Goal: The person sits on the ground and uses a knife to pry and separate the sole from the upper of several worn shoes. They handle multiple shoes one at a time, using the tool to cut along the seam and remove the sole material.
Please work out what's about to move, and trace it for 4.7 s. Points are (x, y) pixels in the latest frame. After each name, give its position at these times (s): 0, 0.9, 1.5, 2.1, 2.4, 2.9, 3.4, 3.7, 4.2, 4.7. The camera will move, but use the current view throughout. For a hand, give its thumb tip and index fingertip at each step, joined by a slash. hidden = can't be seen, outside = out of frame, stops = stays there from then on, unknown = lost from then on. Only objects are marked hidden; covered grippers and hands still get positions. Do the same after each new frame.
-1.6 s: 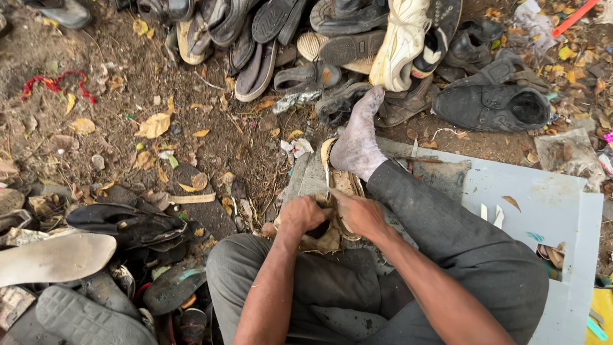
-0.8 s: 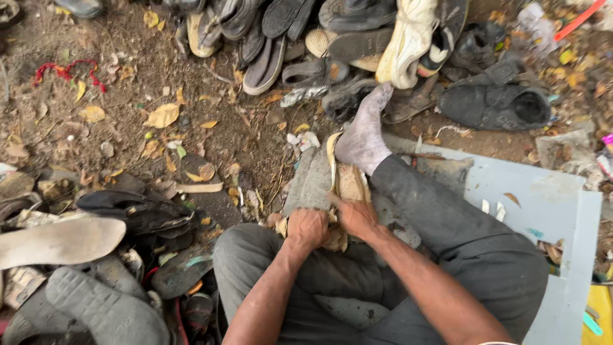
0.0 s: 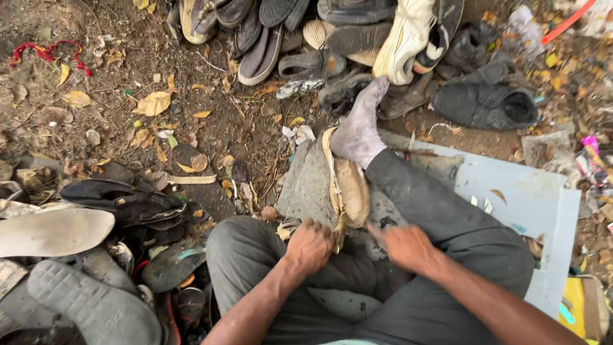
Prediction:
red-handled knife: (370, 228) (337, 210) (346, 218) (334, 219) (381, 247) (374, 221) (392, 218) (404, 217) (394, 212) (377, 203)
tan shoe sole: (348, 184) (338, 179) (342, 177) (339, 180) (335, 179) (335, 179) (335, 179) (342, 186) hidden hidden
left hand: (327, 247)/(326, 237) (328, 217)/(320, 211) (336, 227)/(331, 226) (334, 232)/(327, 230) (336, 243)/(330, 240) (106, 260)/(106, 248) (337, 196)/(311, 195) (336, 202)/(327, 207) (155, 223)/(166, 215) (311, 154)/(301, 148)
right hand: (386, 239)/(366, 221) (355, 221)/(337, 205) (362, 227)/(344, 211) (356, 227)/(334, 214) (398, 253)/(373, 241) (384, 234)/(380, 216) (401, 232)/(398, 214) (414, 234)/(412, 215) (402, 232)/(400, 213) (374, 218)/(386, 217)

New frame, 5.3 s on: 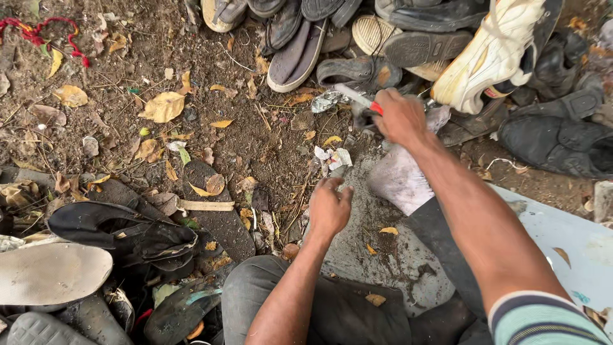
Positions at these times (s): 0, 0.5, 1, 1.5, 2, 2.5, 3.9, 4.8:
red-handled knife: (361, 100) (387, 240) (413, 284) (418, 288) (393, 259) (364, 233) (367, 248) (347, 276)
small black laced shoe: (369, 115) (336, 208) (368, 257) (377, 224) (378, 226) (374, 222) (369, 227) (380, 230)
left hand: (350, 184)/(340, 177) (332, 215)/(311, 216) (345, 237)/(358, 228) (366, 244)/(354, 230) (362, 246)/(365, 234) (361, 244)/(360, 233) (358, 238)/(352, 229) (372, 251)/(367, 241)
right hand: (379, 114)/(382, 106) (382, 252)/(383, 260) (418, 310)/(410, 312) (422, 313)/(415, 315) (406, 280)/(405, 274) (375, 250)/(376, 241) (372, 259)/(374, 260) (356, 292)/(357, 291)

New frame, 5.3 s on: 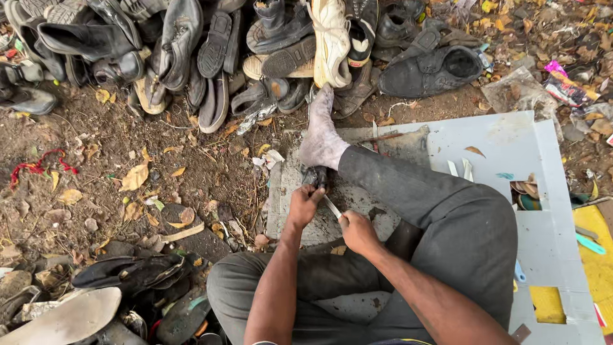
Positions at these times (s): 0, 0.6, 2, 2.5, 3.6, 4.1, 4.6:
red-handled knife: (333, 209) (328, 199) (333, 205) (338, 212) (324, 207) (320, 193) (320, 201)
small black laced shoe: (315, 180) (314, 176) (326, 185) (327, 180) (283, 196) (295, 200) (303, 205)
left hand: (321, 189)/(315, 197) (322, 190)/(319, 198) (318, 184)/(319, 187) (328, 205)/(327, 205) (314, 180)/(308, 180) (311, 186)/(304, 185) (312, 188)/(305, 191)
right hand: (339, 216)/(343, 219) (332, 208)/(336, 213) (331, 211)/(331, 218) (337, 220)/(337, 222) (329, 212)/(331, 214) (323, 200)/(328, 203) (322, 206)/(324, 202)

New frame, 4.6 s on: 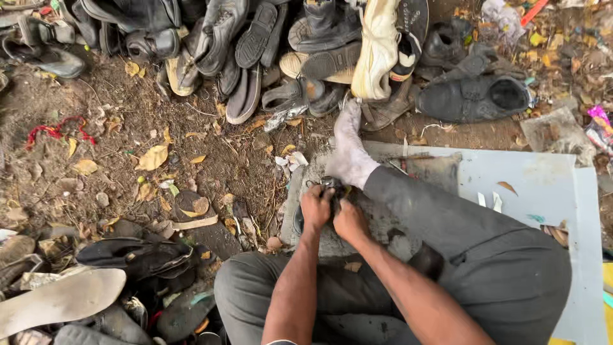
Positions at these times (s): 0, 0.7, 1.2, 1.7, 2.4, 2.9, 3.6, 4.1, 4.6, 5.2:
red-handled knife: (337, 198) (327, 200) (333, 223) (344, 213) (331, 224) (343, 241) (353, 230) (344, 223) (331, 221) (321, 172)
small black laced shoe: (319, 199) (313, 190) (307, 184) (322, 188) (314, 185) (329, 185) (337, 174) (335, 176) (308, 196) (308, 195)
black shoe sole: hidden hidden hidden hidden (333, 190) (343, 193) (355, 197) (355, 200) (338, 199) (332, 218)
left hand: (332, 184)/(324, 186) (317, 180)/(311, 188) (309, 173)/(312, 178) (319, 168)/(323, 171) (306, 166)/(309, 170) (345, 217)/(326, 210) (352, 205)/(345, 213) (348, 216)/(348, 214) (317, 196)/(302, 174) (319, 181)/(316, 183)
right hand: (339, 204)/(341, 200) (329, 208)/(334, 210) (336, 225)/(341, 229) (348, 221)/(349, 223) (334, 232)/(337, 234) (344, 244)/(344, 240) (354, 243)/(356, 240) (345, 221)/(343, 225) (343, 239)/(340, 228) (333, 184)/(324, 169)

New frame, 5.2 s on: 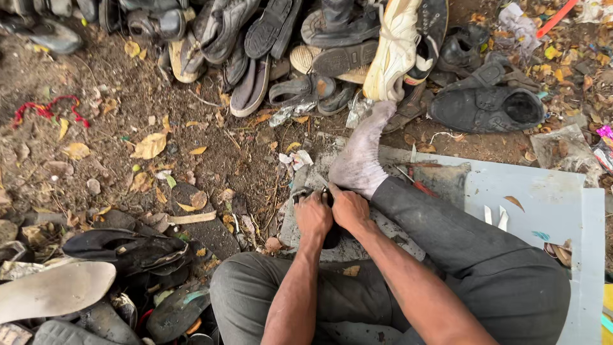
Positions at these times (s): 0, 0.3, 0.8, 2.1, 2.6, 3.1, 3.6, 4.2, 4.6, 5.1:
red-handled knife: (327, 184) (342, 207) (337, 227) (350, 215) (363, 204) (370, 206) (330, 207) (422, 93) (463, 74) (428, 92)
small black laced shoe: (312, 206) (313, 208) (304, 212) (259, 215) hidden hidden hidden hidden hidden hidden
black shoe sole: (333, 230) (345, 211) (341, 209) (340, 198) (340, 198) (290, 210) hidden hidden hidden hidden
worn brown shoe: (410, 108) (410, 108) (410, 108) (410, 108) (410, 108) (410, 108) (410, 108) (410, 108) (408, 105) (395, 108)
left hand: (325, 193)/(320, 194) (325, 196)/(321, 198) (317, 200)/(313, 206) (233, 216)/(228, 220) (256, 301)/(258, 290) (292, 231)/(278, 222) (189, 167)/(184, 163) (315, 183)/(307, 180) (316, 181)/(308, 177) (320, 181)/(313, 177)
right hand: (338, 197)/(330, 181) (351, 218)/(342, 197) (349, 242)/(340, 224) (356, 232)/(359, 216) (352, 220)/(356, 215) (363, 220)/(365, 223) (332, 226)/(335, 229) (410, 110)/(425, 95) (446, 91)/(445, 88) (413, 100)/(421, 93)

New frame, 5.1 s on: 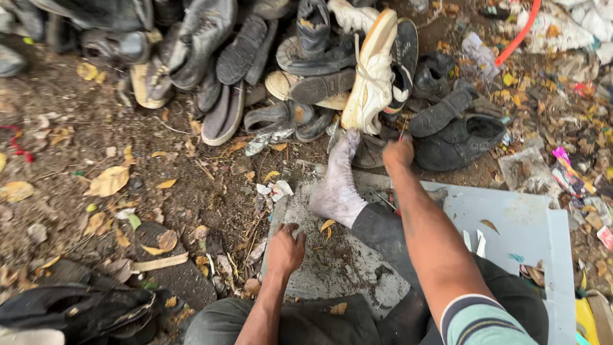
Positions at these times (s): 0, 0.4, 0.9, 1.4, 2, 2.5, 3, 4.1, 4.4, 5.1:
red-handled knife: (401, 133) (453, 104) (328, 213) (362, 262) (333, 269) (317, 254) (321, 281) (302, 241) (305, 251) (296, 248)
worn brown shoe: (372, 150) (408, 141) (302, 239) (303, 240) (286, 246) (288, 245) (285, 244) (277, 232) (285, 232) (282, 241)
left hand: (303, 233)/(294, 228) (305, 230)/(298, 224) (281, 250)/(272, 245) (304, 245)/(295, 239) (308, 248)/(301, 248) (306, 251)/(301, 253) (301, 252)/(300, 252) (289, 237)/(270, 236) (291, 249)/(283, 232) (287, 247)/(281, 239)
right hand: (388, 141)/(394, 134) (426, 119)/(447, 104) (310, 228)/(317, 213) (361, 278)/(353, 277) (340, 280)/(339, 283) (322, 263)/(326, 267) (323, 283)/(328, 283) (307, 245)/(302, 235) (309, 254)/(303, 243) (309, 272)/(299, 253)

